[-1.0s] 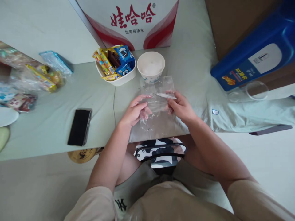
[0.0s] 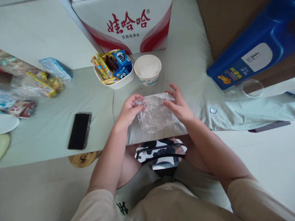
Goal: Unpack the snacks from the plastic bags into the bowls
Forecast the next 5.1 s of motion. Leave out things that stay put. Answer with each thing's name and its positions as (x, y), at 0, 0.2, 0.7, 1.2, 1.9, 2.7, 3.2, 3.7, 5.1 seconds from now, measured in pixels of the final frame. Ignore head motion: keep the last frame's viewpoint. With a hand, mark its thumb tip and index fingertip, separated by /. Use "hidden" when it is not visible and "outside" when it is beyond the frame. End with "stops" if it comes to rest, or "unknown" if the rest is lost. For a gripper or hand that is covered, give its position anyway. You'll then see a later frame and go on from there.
clear plastic bag: (155, 111) (155, 109) (154, 102) (154, 104) (153, 105) (153, 104) (155, 102) (166, 97) (146, 69)
left hand: (146, 106)/(142, 99) (147, 104)/(142, 94) (148, 104)/(145, 103) (141, 102)/(137, 102) (144, 105)/(141, 100) (151, 99)/(151, 99) (156, 103)/(154, 103) (147, 103)/(148, 106) (143, 110)/(143, 115)
right hand: (163, 101)/(166, 86) (162, 101)/(167, 88) (163, 101)/(164, 102) (166, 100)/(165, 94) (162, 102)/(166, 94) (153, 102)/(152, 104) (155, 102)/(156, 102) (164, 99)/(168, 100) (150, 68)/(152, 67)

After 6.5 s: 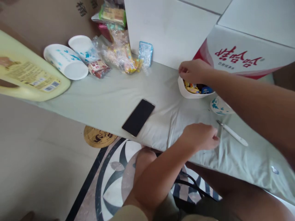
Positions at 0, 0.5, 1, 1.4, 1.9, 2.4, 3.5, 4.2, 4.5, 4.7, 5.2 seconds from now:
clear plastic bag: (146, 58) (147, 61) (217, 77) (221, 131) (232, 133) (227, 133) (221, 114) (212, 115) (215, 116) (213, 113) (209, 112)
bunch of blue snack packets: (146, 53) (147, 52) (219, 62) (223, 122) (226, 123) (224, 130) (219, 112) (210, 113) (214, 114) (212, 112) (208, 111)
white utility knife: (233, 134) (233, 134) (233, 134) (233, 134) (233, 134) (233, 134) (237, 129) (225, 125) (220, 124) (220, 124) (225, 126)
left hand: (216, 139)/(213, 142) (201, 135)/(205, 131) (208, 132)/(204, 133) (234, 121)/(221, 121) (230, 120)/(223, 120) (229, 126)/(221, 129) (226, 117)/(213, 107) (210, 116)/(212, 104) (213, 118)/(216, 107) (215, 115)/(212, 102) (211, 112)/(206, 102)
right hand: (182, 74)/(179, 74) (149, 64)/(148, 61) (223, 81)/(211, 79) (224, 130)/(221, 132) (227, 137)/(224, 135) (225, 136)/(225, 134) (234, 126)/(236, 121) (236, 129)/(227, 134) (231, 129)/(218, 127) (231, 129)/(218, 126) (233, 128)/(225, 126)

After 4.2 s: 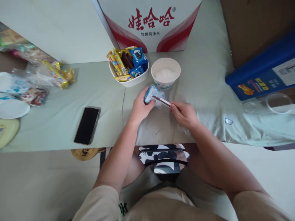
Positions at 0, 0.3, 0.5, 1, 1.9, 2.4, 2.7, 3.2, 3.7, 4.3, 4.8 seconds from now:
clear plastic bag: (156, 97) (157, 97) (153, 96) (151, 96) (156, 104) (158, 108) (154, 104) (153, 101) (155, 101) (158, 108) (149, 117)
bunch of blue snack packets: (154, 96) (156, 96) (152, 95) (150, 95) (155, 104) (158, 107) (156, 107) (155, 103) (157, 102) (159, 104) (160, 110)
white utility knife: (167, 103) (166, 103) (167, 103) (178, 100) (176, 99) (179, 102) stops
left hand: (153, 100)/(151, 87) (155, 101)/(154, 88) (151, 98)/(147, 86) (149, 96)/(144, 87) (153, 105)/(152, 96) (155, 107)/(156, 104) (146, 94)/(146, 98) (137, 93)/(135, 92) (146, 98)/(142, 88) (146, 108)/(145, 108) (143, 100)/(139, 101)
right hand: (169, 105)/(169, 112) (169, 106)/(164, 107) (170, 105)/(164, 105) (178, 102)/(176, 101) (173, 105)/(169, 103) (162, 113)/(158, 103) (163, 114)/(157, 101) (177, 105)/(172, 104) (177, 102)/(177, 92) (182, 114)/(176, 115) (174, 117)/(171, 108)

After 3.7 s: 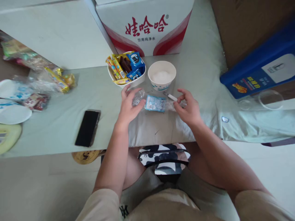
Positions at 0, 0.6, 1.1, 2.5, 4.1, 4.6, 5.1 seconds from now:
clear plastic bag: (153, 103) (156, 109) (148, 118) (141, 124) (137, 138) (139, 138) (131, 136)
bunch of blue snack packets: (155, 103) (158, 106) (159, 111) (157, 110) (106, 68) (111, 68) (115, 71)
left hand: (144, 100)/(140, 90) (144, 109)/(144, 110) (142, 102)/(138, 102) (130, 101)/(128, 106) (139, 116)/(133, 124) (139, 116)/(136, 124) (134, 115)/(126, 123)
right hand: (174, 102)/(174, 93) (179, 114)/(174, 115) (172, 117)/(169, 109) (155, 115)/(158, 117) (109, 71)/(107, 60) (105, 73)/(110, 63) (145, 85)/(140, 74)

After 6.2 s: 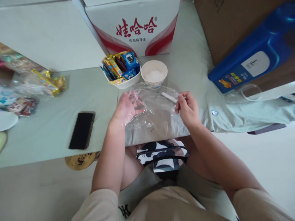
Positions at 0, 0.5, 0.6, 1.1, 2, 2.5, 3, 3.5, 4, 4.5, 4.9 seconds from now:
clear plastic bag: (152, 107) (152, 107) (151, 106) (147, 112) (145, 114) (145, 115) (145, 116) (147, 117) (150, 114) (152, 111) (152, 109)
left hand: (133, 88)/(136, 95) (128, 101)/(128, 99) (127, 96)/(126, 99) (122, 90)/(121, 97) (129, 95)/(126, 100) (124, 92)/(123, 99) (124, 94)/(122, 99) (124, 94)/(122, 100) (120, 93)/(118, 98) (122, 95)/(121, 97) (129, 101)/(123, 91)
right hand: (176, 94)/(178, 99) (178, 94)/(180, 99) (179, 94)/(181, 99) (173, 97)/(172, 95) (170, 110)/(170, 97) (174, 104)/(176, 99) (167, 110)/(169, 103) (173, 102)/(175, 97) (182, 93)/(184, 88) (179, 96)/(187, 82) (176, 97)/(185, 81)

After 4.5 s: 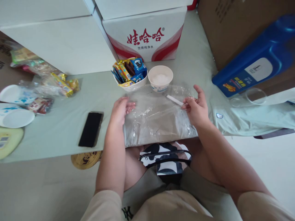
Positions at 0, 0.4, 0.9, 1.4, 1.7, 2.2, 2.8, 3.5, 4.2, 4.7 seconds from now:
clear plastic bag: (158, 112) (158, 110) (154, 109) (159, 105) (156, 115) (154, 120) (151, 111) (155, 119) (152, 112) (159, 112)
left hand: (130, 97)/(129, 98) (137, 102)/(131, 93) (132, 102)/(127, 94) (129, 96)/(129, 100) (122, 92)/(125, 100) (128, 94)/(130, 102) (131, 93)/(129, 103) (136, 101)/(132, 102) (118, 88)/(136, 91) (157, 105)/(153, 104)
right hand: (184, 98)/(192, 85) (182, 99)/(190, 84) (182, 105)/(181, 100) (192, 94)/(192, 108) (186, 99)/(188, 107) (172, 116)/(174, 115) (172, 109)/(173, 111) (169, 125)/(173, 127) (161, 119)/(163, 122) (163, 108)/(166, 111)

